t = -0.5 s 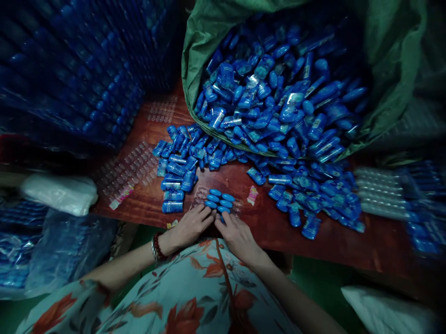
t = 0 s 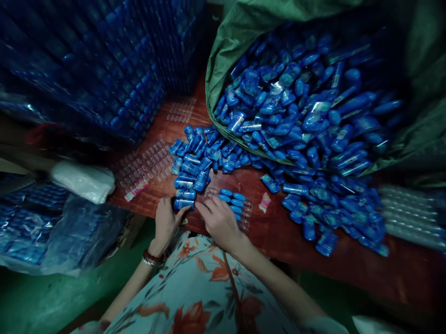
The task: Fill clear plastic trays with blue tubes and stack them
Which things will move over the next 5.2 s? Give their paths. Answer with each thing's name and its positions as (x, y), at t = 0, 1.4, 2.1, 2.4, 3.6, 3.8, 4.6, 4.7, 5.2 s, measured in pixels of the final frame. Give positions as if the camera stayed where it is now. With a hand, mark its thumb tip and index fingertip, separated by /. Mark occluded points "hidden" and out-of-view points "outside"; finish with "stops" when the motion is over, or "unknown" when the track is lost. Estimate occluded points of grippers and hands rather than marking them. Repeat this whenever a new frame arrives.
blue tube: (183, 204) (220, 216) stops
blue tube: (185, 195) (232, 222) (235, 218) stops
blue tube: hidden (185, 182) (185, 177) (192, 194) (219, 220) stops
blue tube: (270, 184) (270, 184) (268, 183) (272, 210) (232, 226) stops
blue tube: hidden hidden hidden hidden (292, 203) (293, 204) (270, 196) (270, 196) (277, 201)
left hand: (184, 204)/(176, 197) (217, 225)/(225, 222) (206, 182)/(203, 170) (190, 201)/(195, 189) (206, 205)/(213, 194) (201, 189)/(203, 180) (181, 192)/(175, 181) (181, 193)/(177, 184) (177, 197)/(177, 188)
right hand: (202, 210)/(196, 205) (237, 232)/(227, 221) (269, 189)/(270, 179) (272, 216)/(277, 207) (244, 227)/(239, 216) (293, 212)/(288, 206) (279, 206)/(265, 193) (278, 202)/(266, 195) (276, 204)/(276, 196)

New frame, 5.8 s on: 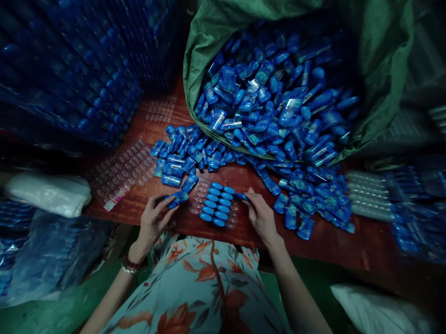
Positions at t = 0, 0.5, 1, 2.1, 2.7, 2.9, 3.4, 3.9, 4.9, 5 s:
blue tube: (177, 200) (198, 191) (203, 185) hidden hidden hidden (200, 182) (202, 184) hidden hidden
left hand: (174, 207)/(176, 197) (193, 196)/(200, 186) (196, 189)/(202, 190) (204, 187)/(205, 186) (199, 186)/(207, 185) (200, 184)/(208, 183) (197, 184)/(205, 172) (195, 200)/(194, 195) (198, 192)/(200, 193) (196, 192)/(199, 191)
right hand: (247, 202)/(242, 194) (251, 203)/(237, 194) (248, 202)/(234, 194) (248, 202)/(234, 194) (247, 202)/(232, 192) (247, 201)/(232, 191) (232, 194)/(227, 184) (209, 181)/(199, 174) (208, 188)/(201, 188) (206, 190)/(198, 188)

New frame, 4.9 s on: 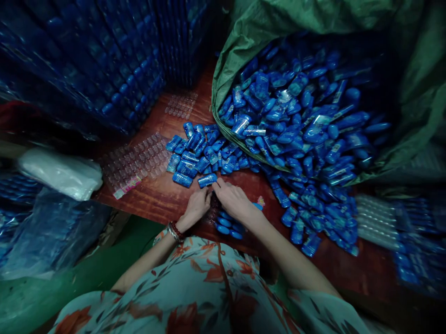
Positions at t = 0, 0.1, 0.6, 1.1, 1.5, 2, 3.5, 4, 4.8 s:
blue tube: hidden hidden (200, 176) (198, 186) (198, 189) (201, 191) hidden (212, 195) (212, 195)
blue tube: hidden hidden hidden (267, 208) (271, 213) (251, 211) hidden (249, 208) (249, 208)
blue tube: hidden hidden hidden (173, 180) (173, 180) (173, 180) (173, 180) (172, 181) (172, 194)
left hand: (208, 193)/(210, 194) (206, 192)/(209, 191) (203, 180)/(204, 174) (195, 190)/(193, 187) (192, 190)/(198, 179) (202, 193)/(202, 190) (199, 202)/(212, 192) (180, 192)/(176, 178) (176, 196)/(173, 189)
right hand: (222, 191)/(213, 189) (220, 192)/(211, 189) (263, 185)/(262, 179) (265, 211)/(272, 204) (273, 215)/(271, 208) (257, 218)/(248, 209) unknown

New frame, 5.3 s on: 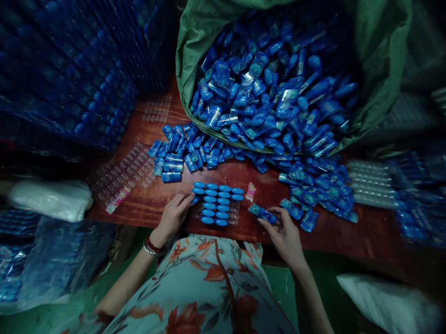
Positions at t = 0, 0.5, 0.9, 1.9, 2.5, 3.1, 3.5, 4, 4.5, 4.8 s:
blue tube: (263, 214) (235, 204) stops
blue tube: (171, 177) (171, 177) (171, 177) (186, 209) (195, 203) (194, 204) (196, 201) stops
blue tube: (291, 209) (291, 209) (291, 209) (263, 213) (239, 213) (234, 211) stops
blue tube: hidden hidden hidden (174, 167) (174, 167) (174, 167) (174, 167) (182, 183) (171, 212) (191, 211)
blue tube: (309, 220) (309, 220) (309, 220) (309, 220) (309, 220) (309, 220) (309, 220) (301, 217) (257, 216) (238, 221)
left hand: (189, 203)/(197, 196) (191, 204)/(202, 196) (191, 201)/(196, 189) (182, 212)/(184, 202) (188, 210)/(200, 206) (192, 212)/(200, 213) (176, 191)/(182, 181) (182, 186)/(180, 179) (169, 216)/(166, 202) (185, 216)/(192, 210)
right hand: (260, 217)/(265, 210) (247, 213)/(232, 204) (242, 211)/(228, 200) (263, 215)/(272, 205) (248, 219)/(239, 210) (241, 217)/(228, 207) (265, 213)/(264, 202) (297, 217)/(300, 219) (262, 222)/(261, 215) (247, 229)/(239, 221)

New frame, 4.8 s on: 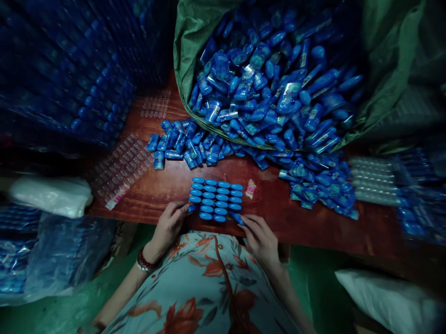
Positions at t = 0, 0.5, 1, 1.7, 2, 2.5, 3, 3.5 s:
blue tube: hidden hidden hidden (179, 182) (174, 185) (164, 190) (185, 215) (192, 211)
blue tube: hidden hidden hidden hidden hidden (194, 158) (204, 157) (264, 207)
left hand: (184, 213)/(191, 207) (192, 215)/(201, 207) (176, 163)/(175, 153) (177, 171)/(181, 165) (194, 154)/(189, 148) (169, 189)/(166, 182) (180, 221)/(185, 213) (185, 219)/(197, 215)
right hand: (246, 227)/(239, 218) (241, 220)/(225, 212) (240, 181)/(232, 175) (236, 171)/(217, 170) (230, 164)/(218, 162) (197, 161)/(188, 153) (205, 161)/(201, 153) (270, 203)/(269, 200)

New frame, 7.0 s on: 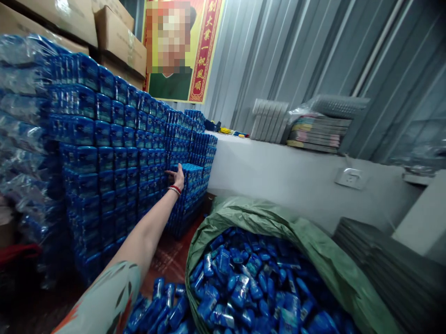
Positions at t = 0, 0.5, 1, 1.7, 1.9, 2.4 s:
left hand: (186, 163)/(176, 164) (193, 177)/(185, 165) (158, 301)/(161, 284) outside outside outside/(108, 325)

